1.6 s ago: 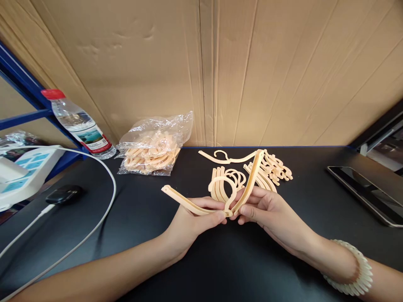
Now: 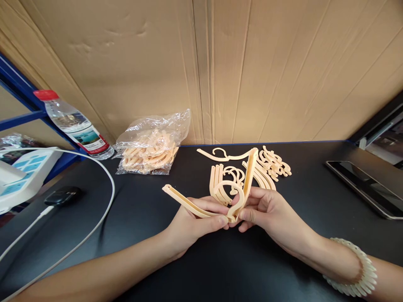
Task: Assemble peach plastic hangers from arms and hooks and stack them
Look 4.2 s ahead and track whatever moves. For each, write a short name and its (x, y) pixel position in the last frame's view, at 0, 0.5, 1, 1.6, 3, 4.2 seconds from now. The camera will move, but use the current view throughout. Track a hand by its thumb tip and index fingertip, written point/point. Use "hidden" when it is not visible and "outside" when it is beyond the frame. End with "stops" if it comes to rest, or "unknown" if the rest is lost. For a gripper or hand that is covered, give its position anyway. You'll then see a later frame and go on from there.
peach hanger arm with hook attached: (196, 211) (195, 209) (195, 207) (203, 183) (214, 156) (213, 158)
peach plastic hanger arm: (247, 185) (247, 183) (250, 181) (255, 174) (239, 154) (243, 156)
left hand: (230, 221)/(235, 216) (229, 215)/(234, 208) (228, 209)/(230, 204) (202, 178)/(200, 180) unknown
right hand: (234, 212)/(230, 206) (230, 209)/(233, 208) (231, 207)/(232, 204) (262, 168)/(262, 162) (250, 145)/(250, 143) (259, 177)/(256, 182)

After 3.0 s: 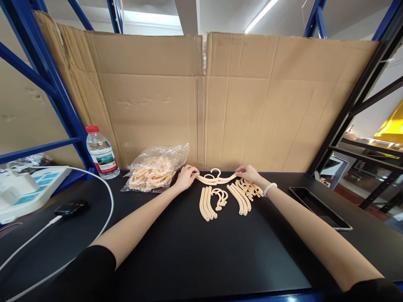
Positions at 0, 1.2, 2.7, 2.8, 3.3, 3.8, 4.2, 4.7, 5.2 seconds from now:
peach plastic hanger arm: (201, 204) (201, 204) (201, 204) (201, 204) (201, 204) (201, 204) (201, 204) (201, 204) (203, 195)
peach plastic hanger hook: (219, 194) (219, 194) (219, 194) (219, 194) (222, 193) (226, 190) (228, 185) (233, 175) (235, 180)
peach plastic hanger hook: (224, 195) (224, 195) (225, 194) (224, 194) (222, 193) (221, 188) (221, 181) (219, 202) (219, 202)
right hand: (234, 172)/(235, 171) (237, 194)/(235, 198) (225, 206)/(221, 207) (224, 204)/(221, 207) (234, 191)/(229, 193) (232, 193)/(225, 190) (235, 190)/(229, 190) (236, 187)/(233, 187) (238, 182)/(245, 187)

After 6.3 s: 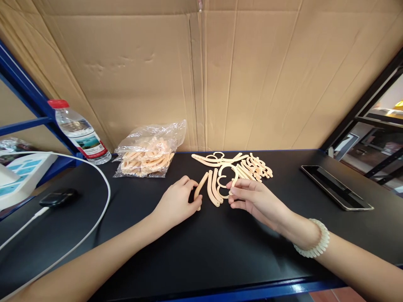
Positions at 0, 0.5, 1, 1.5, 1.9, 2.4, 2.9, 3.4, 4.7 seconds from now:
peach plastic hanger arm: (200, 187) (193, 180) (202, 188) (200, 191) (199, 196) (198, 204) (196, 197) (196, 205) (180, 191)
peach plastic hanger hook: (233, 171) (239, 175) (241, 179) (237, 177) (238, 180) (245, 180) (243, 181) (233, 186) (210, 172)
left hand: (201, 195)/(199, 190) (187, 192)/(192, 187) (216, 198)/(211, 193) (214, 197)/(209, 195) (216, 205)/(214, 202) (219, 209)/(213, 210) (214, 202)/(213, 203) (225, 214)/(218, 210) (209, 191)/(205, 191)
right hand: (230, 189)/(228, 189) (228, 196)/(228, 192) (228, 203)/(227, 200) (230, 198)/(230, 199) (230, 204)/(232, 203) (230, 202)/(234, 202) (229, 196)/(225, 199) (224, 203)/(231, 201) (231, 196)/(235, 198)

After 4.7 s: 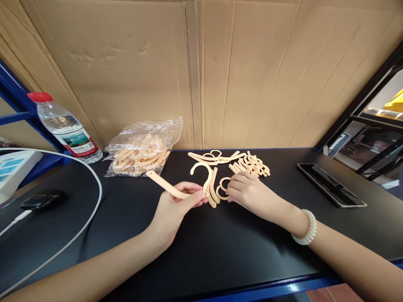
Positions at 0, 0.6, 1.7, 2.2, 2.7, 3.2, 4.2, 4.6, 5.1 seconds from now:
peach plastic hanger arm: (175, 192) (175, 192) (178, 193) (182, 194) (182, 194) (182, 194) (181, 194) (182, 195) (184, 197)
peach plastic hanger hook: (207, 171) (207, 170) (208, 172) (213, 174) (214, 174) (213, 174) (213, 173) (216, 175) (224, 182)
peach plastic hanger hook: (223, 190) (230, 174) (222, 180) stops
peach plastic hanger arm: (234, 171) (234, 171) (234, 171) (242, 178) (238, 181) (243, 176) (233, 174) (241, 183) (244, 185)
left hand: (206, 191)/(202, 191) (206, 192)/(202, 192) (208, 194)/(205, 194) (211, 198)/(208, 199) (211, 197)/(208, 199) (211, 197)/(208, 199) (211, 198)/(208, 199) (213, 202)/(209, 201) (215, 207)/(209, 205)
right hand: (227, 196)/(232, 198) (239, 176)/(231, 171) (241, 179)/(236, 177) (245, 185)/(252, 187) (246, 188)/(251, 191) (244, 178)/(246, 177) (229, 189)/(228, 187) (223, 198)/(223, 195) (221, 204)/(226, 192)

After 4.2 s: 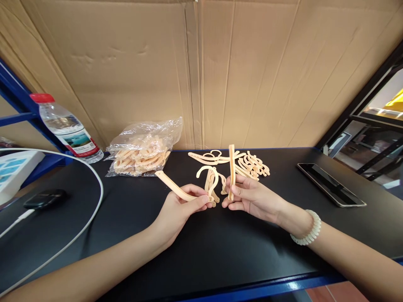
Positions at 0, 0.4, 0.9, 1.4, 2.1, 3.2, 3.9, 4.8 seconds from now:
peach plastic hanger hook: (213, 173) (216, 175) (224, 182) (211, 184) (210, 199) (212, 198) (209, 186) (206, 176)
peach plastic hanger arm: (233, 174) (240, 183) (243, 185) (242, 183) (247, 184) (236, 180) (242, 187) (242, 188)
left hand: (211, 197)/(208, 198) (213, 202)/(208, 201) (215, 207)/(209, 204) (216, 210)/(209, 208) (214, 207)/(208, 205) (218, 211)/(199, 212) (216, 206)/(197, 211) (211, 199)/(196, 200)
right hand: (229, 188)/(228, 186) (222, 197)/(223, 194) (221, 203)/(226, 191) (223, 203)/(226, 177) (227, 199)/(223, 197) (222, 203)/(220, 206) (220, 204)/(220, 204) (222, 194)/(221, 197)

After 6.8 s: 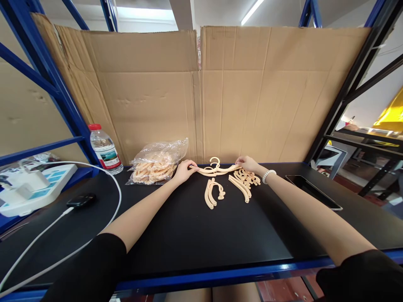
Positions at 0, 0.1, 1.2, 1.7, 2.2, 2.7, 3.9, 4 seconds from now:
right hand: (234, 163)/(234, 161) (235, 164)/(235, 162) (228, 172)/(227, 168) (224, 170)/(223, 167) (226, 169)/(224, 166) (245, 158)/(239, 157) (225, 195)/(222, 199) (225, 196)/(222, 198)

